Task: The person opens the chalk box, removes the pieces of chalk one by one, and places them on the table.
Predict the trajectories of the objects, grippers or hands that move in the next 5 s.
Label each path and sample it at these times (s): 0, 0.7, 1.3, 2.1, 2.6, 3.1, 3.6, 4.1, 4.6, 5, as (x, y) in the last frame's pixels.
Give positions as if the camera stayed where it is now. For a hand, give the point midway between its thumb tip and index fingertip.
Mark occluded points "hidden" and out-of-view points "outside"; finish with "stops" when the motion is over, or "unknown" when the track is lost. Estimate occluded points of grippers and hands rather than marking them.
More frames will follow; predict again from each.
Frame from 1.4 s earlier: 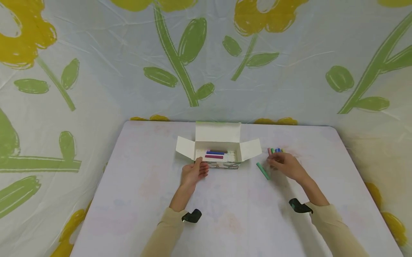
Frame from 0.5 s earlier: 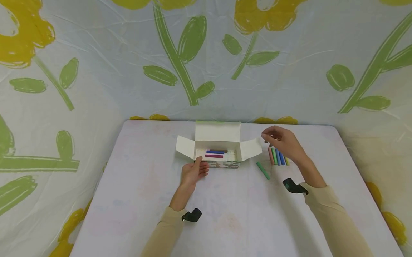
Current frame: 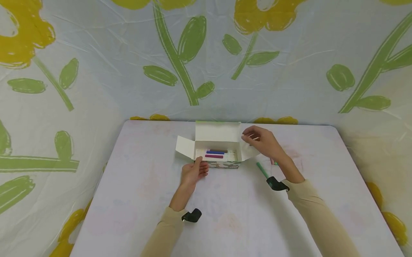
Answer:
magenta chalk stick: (214, 156) (214, 156) (214, 156) (213, 155) (223, 148) (238, 141) (258, 135) (271, 143) (272, 158) (271, 167)
right hand: (251, 137) (228, 149) (221, 157) (222, 157) (230, 152) (245, 145) (265, 139) (278, 147) (279, 162) (278, 169)

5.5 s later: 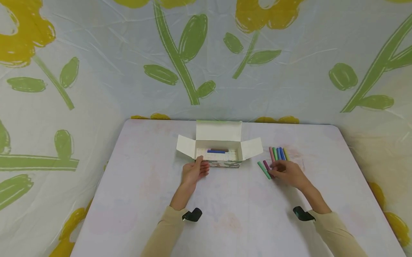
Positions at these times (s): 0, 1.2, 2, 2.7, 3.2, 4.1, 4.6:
right hand: (277, 170) (269, 135) (241, 137) (226, 148) (223, 154) (221, 155) (220, 158)

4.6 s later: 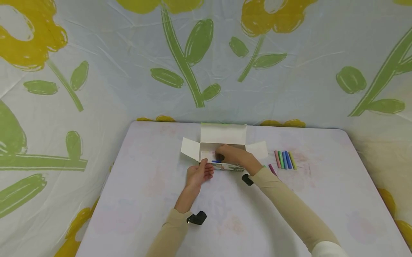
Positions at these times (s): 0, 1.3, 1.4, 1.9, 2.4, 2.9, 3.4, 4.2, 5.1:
dark blue chalk stick: (219, 161) (240, 148) (243, 147) (261, 142) (275, 147) (283, 162) (283, 175) (277, 173) (277, 173)
right hand: (225, 160) (247, 148) (250, 147) (268, 143) (284, 148) (291, 162) (290, 173) (287, 168) (281, 143)

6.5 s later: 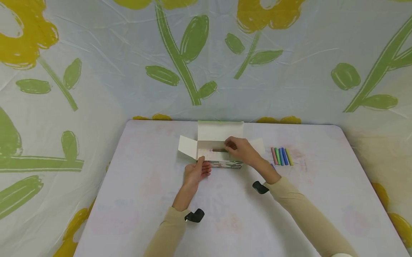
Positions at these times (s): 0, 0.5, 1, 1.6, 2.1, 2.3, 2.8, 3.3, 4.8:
brown chalk stick: (221, 150) (220, 150) (220, 152) (219, 159) (219, 157) (223, 156) (229, 151) (240, 144) (280, 159)
right hand: (232, 147) (226, 153) (228, 154) (227, 158) (226, 159) (228, 157) (235, 151) (248, 144) (288, 159)

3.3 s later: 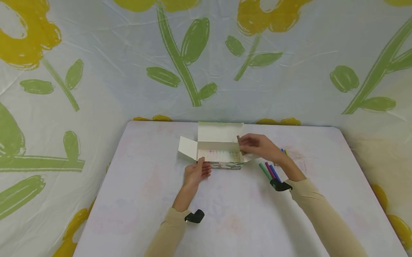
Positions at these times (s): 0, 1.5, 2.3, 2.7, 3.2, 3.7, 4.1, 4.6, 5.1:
brown chalk stick: (240, 145) (279, 160) (280, 175) stops
right hand: (247, 145) (287, 160) (287, 174) (287, 170) (285, 154) (276, 142) (262, 140) (245, 141) (233, 145)

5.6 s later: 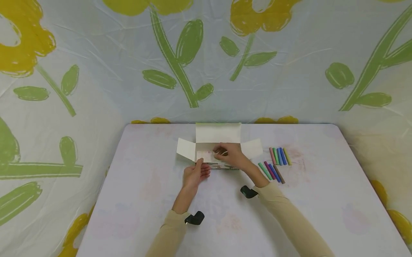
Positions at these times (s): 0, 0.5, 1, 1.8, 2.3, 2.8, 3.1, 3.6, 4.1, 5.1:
red chalk stick: hidden hidden hidden (213, 157) (220, 151) (237, 142) (250, 138) (270, 140) (283, 154) (285, 174)
right hand: (221, 154) (222, 160) (220, 163) (221, 158) (228, 152) (245, 143) (258, 139) (278, 142) (291, 155) (292, 175)

